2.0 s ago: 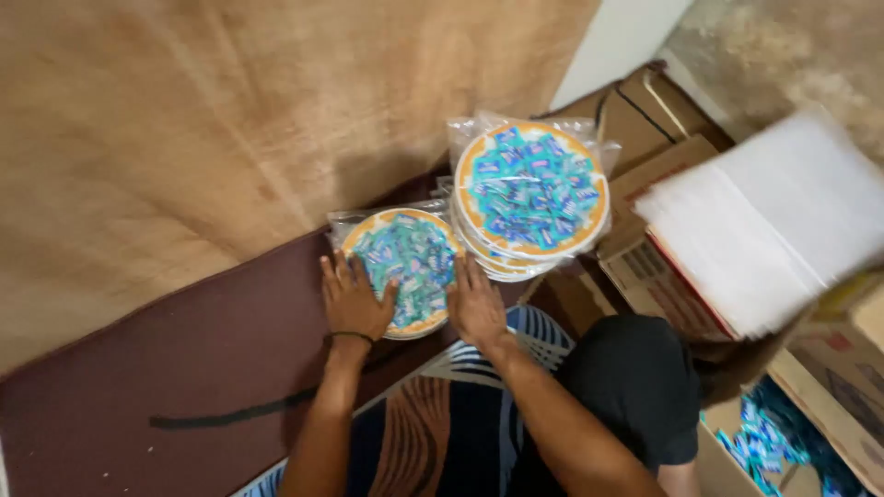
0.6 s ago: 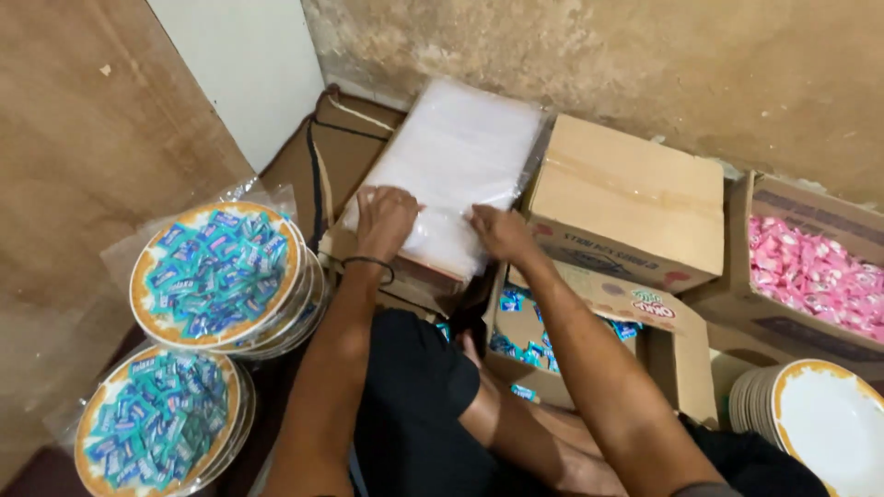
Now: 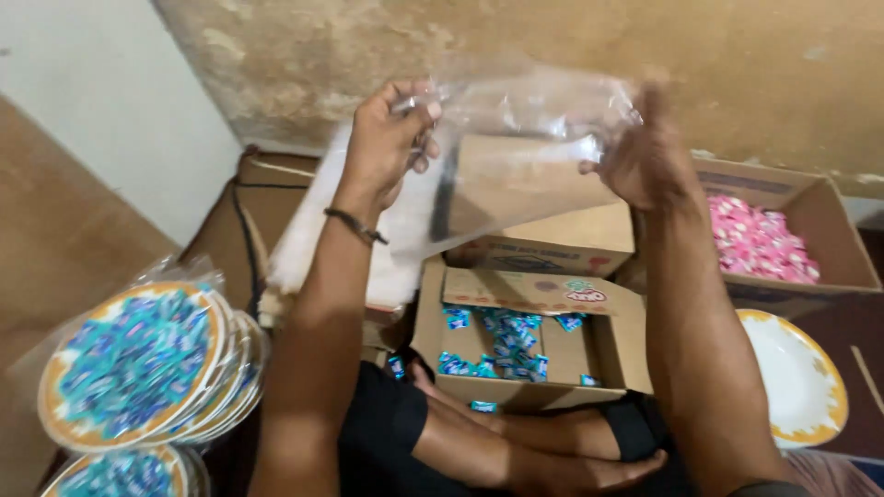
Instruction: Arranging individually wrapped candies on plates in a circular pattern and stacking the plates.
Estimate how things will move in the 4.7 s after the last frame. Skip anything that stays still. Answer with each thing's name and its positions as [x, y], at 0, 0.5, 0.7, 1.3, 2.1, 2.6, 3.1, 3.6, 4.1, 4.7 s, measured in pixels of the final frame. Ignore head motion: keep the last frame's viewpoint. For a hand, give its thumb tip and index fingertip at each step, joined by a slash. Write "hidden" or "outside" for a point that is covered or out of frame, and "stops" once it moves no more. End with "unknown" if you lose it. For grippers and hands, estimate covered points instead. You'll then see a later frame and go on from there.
clear plastic bag: [514, 155] [549, 178] [538, 200] stops
white plate with orange rim: [785, 378] [785, 378] [785, 378] [785, 378] [785, 378] [785, 378] [754, 376] [778, 356] [562, 291] [535, 305]
left hand: [438, 109]/[425, 91] [533, 179]/[533, 161] [531, 225]/[520, 199] [514, 223]/[509, 200] [530, 256]/[516, 204] [758, 365]/[757, 311] [702, 346]/[697, 311] [712, 328]/[714, 290] [508, 278]/[500, 242] [471, 239]/[473, 231]
right hand: [662, 84]/[597, 89] [593, 191]/[615, 167] [590, 201]/[604, 177] [571, 228]/[576, 209] [582, 239]/[586, 218] [851, 379]/outside [798, 407]/[843, 401] [826, 392]/[868, 376] [605, 303]/[629, 275] [585, 315]/[602, 291]

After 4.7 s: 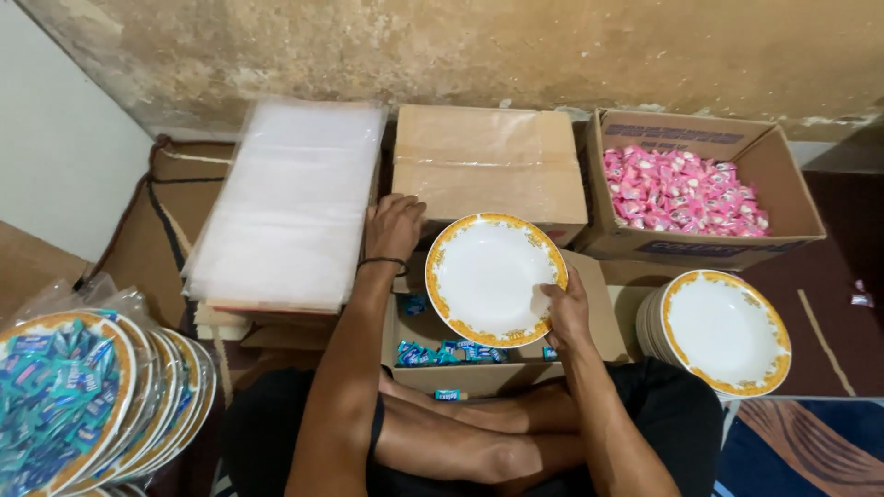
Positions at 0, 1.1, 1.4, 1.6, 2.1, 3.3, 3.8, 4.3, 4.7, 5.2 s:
white plate with orange rim: [496, 280] [501, 235] [503, 254] [501, 273] [497, 264] [495, 230] [488, 212] [486, 190] stops
left hand: [423, 217]/[425, 207] [415, 207]/[432, 198] [418, 194]/[425, 180] [425, 196]/[429, 183] [420, 211]/[438, 186] [430, 209]/[401, 172] [426, 203]/[412, 165] [432, 202]/[418, 159] [434, 198]/[414, 162] [482, 328]/[471, 315]
right hand: [546, 285]/[562, 259] [550, 246]/[564, 224] [560, 255]/[566, 233] [551, 257]/[552, 233] [546, 250]/[552, 221] [545, 227]/[557, 218] [536, 224]/[542, 209] [533, 216]/[537, 201] [532, 217]/[536, 207] [529, 307]/[523, 305]

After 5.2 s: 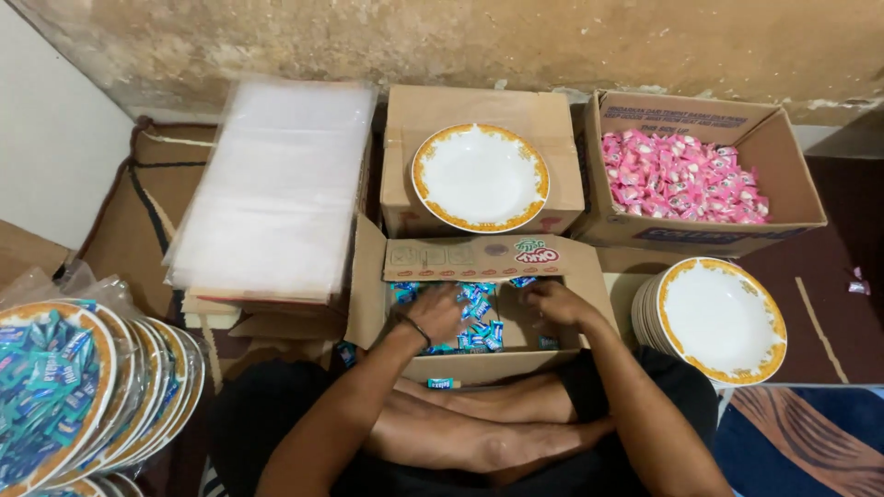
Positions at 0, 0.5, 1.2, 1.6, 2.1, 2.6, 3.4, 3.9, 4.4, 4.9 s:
blue wrapped candies: hidden hidden hidden hidden [500, 324] [482, 208] [498, 177] stops
blue wrapped candies: hidden hidden hidden hidden hidden hidden hidden [462, 231] [467, 195] [466, 173]
left hand: [477, 319]/[466, 306] [459, 286]/[435, 274] [436, 318]/[453, 310] [450, 304]/[446, 293] [432, 315]/[440, 296] [427, 316]/[435, 313] [426, 314]/[433, 311] [451, 229]/[459, 214] [511, 232]/[485, 213] [527, 209]/[489, 187]
right hand: [525, 298]/[519, 296] [482, 287]/[499, 285] [496, 309]/[490, 299] [491, 308]/[484, 300] [503, 316]/[495, 319] [504, 208]/[481, 202] [505, 245]/[502, 237] [494, 309]/[503, 320] stops

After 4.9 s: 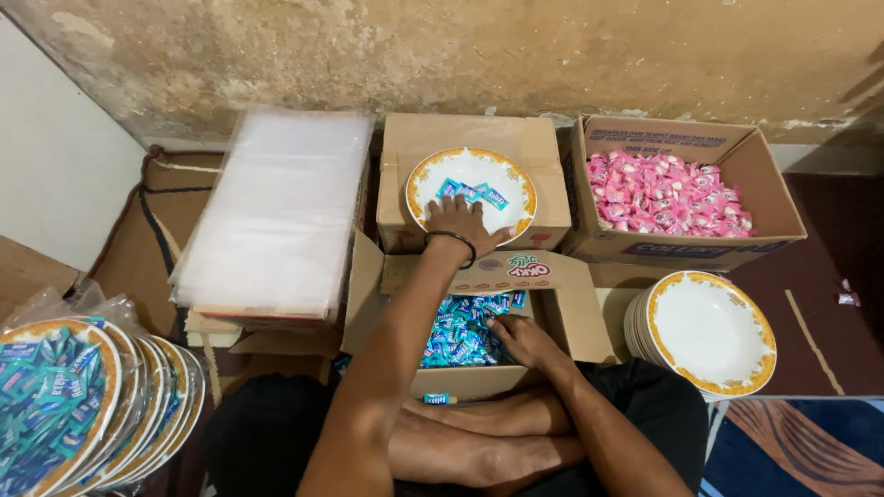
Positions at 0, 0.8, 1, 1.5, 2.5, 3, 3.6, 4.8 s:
blue wrapped candies: hidden hidden hidden hidden hidden [504, 324] [506, 234] [476, 203]
left hand: [512, 224]/[477, 204] [527, 240]/[480, 223] [510, 221]/[472, 201] [509, 211]/[468, 194] [455, 355]/[457, 323] [426, 322]/[432, 309] [428, 317]/[422, 307] [425, 320]/[431, 308]
right hand: [488, 319]/[492, 333] [487, 320]/[492, 333] [488, 320]/[493, 334] [488, 319]/[492, 333] [475, 349]/[469, 328] [491, 327]/[483, 322] [502, 237]/[484, 221] [472, 228]/[480, 222]

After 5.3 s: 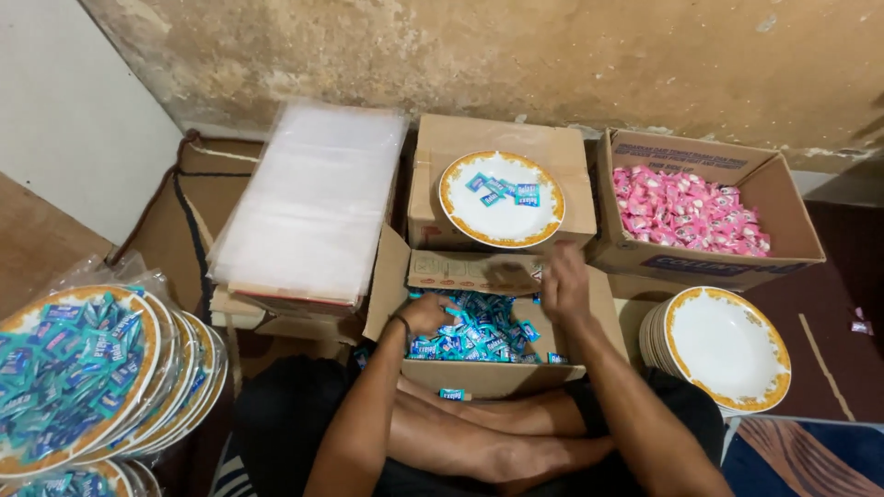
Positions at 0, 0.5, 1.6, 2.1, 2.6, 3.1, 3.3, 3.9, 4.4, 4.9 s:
blue wrapped candies: [453, 312] [495, 217] [485, 180] [478, 179] [478, 179] [478, 179] [478, 179] [478, 179] hidden hidden
blue wrapped candies: hidden hidden hidden hidden hidden hidden [521, 326] [501, 211] [528, 193] [531, 191]
left hand: [459, 322]/[461, 311] [500, 213]/[506, 200] [544, 203]/[503, 189] [545, 249]/[527, 221] [466, 354]/[469, 322] [453, 339]/[461, 331] [450, 335]/[459, 321] [451, 335]/[461, 325] [449, 333]/[452, 329] [448, 320]/[455, 320]
right hand: [545, 268]/[535, 266] [518, 321]/[517, 333] [521, 324]/[515, 338] [511, 339]/[508, 335] [496, 357]/[494, 356] [518, 336]/[502, 330] [524, 321]/[505, 313] [535, 218]/[514, 211] [505, 215]/[504, 202] [526, 266]/[520, 260]

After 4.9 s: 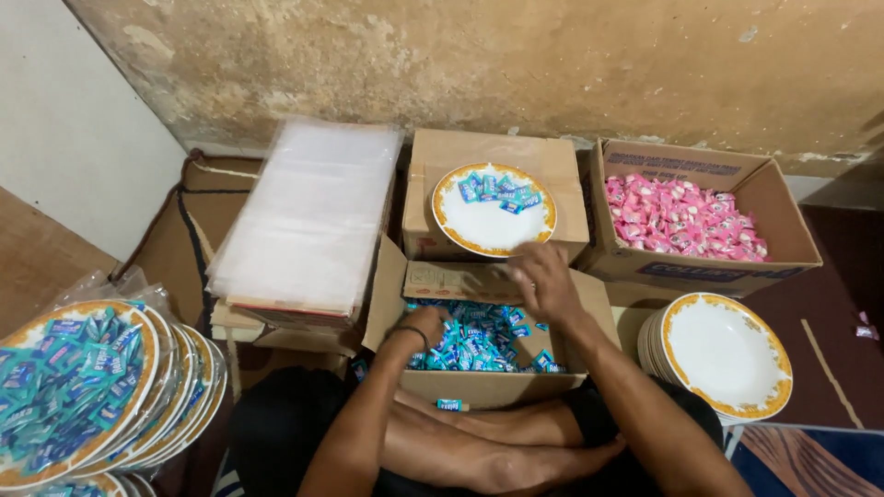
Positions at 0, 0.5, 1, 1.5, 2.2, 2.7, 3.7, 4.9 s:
blue wrapped candies: hidden [485, 219] [468, 202] stops
blue wrapped candies: hidden hidden hidden hidden [497, 336] [494, 311] [518, 208] [524, 199]
left hand: [442, 329]/[449, 329] [482, 222]/[486, 214] [513, 220]/[478, 207] [508, 336]/[503, 317] [452, 346]/[454, 335] [440, 340]/[449, 326] [443, 339]/[448, 331] [448, 348]/[455, 344]
right hand: [515, 273]/[509, 268] [491, 351]/[501, 359] [493, 348]/[502, 361] [492, 354]/[496, 325] [497, 339]/[495, 344] [493, 310]/[498, 316] [507, 227]/[505, 219] [496, 348]/[492, 349]

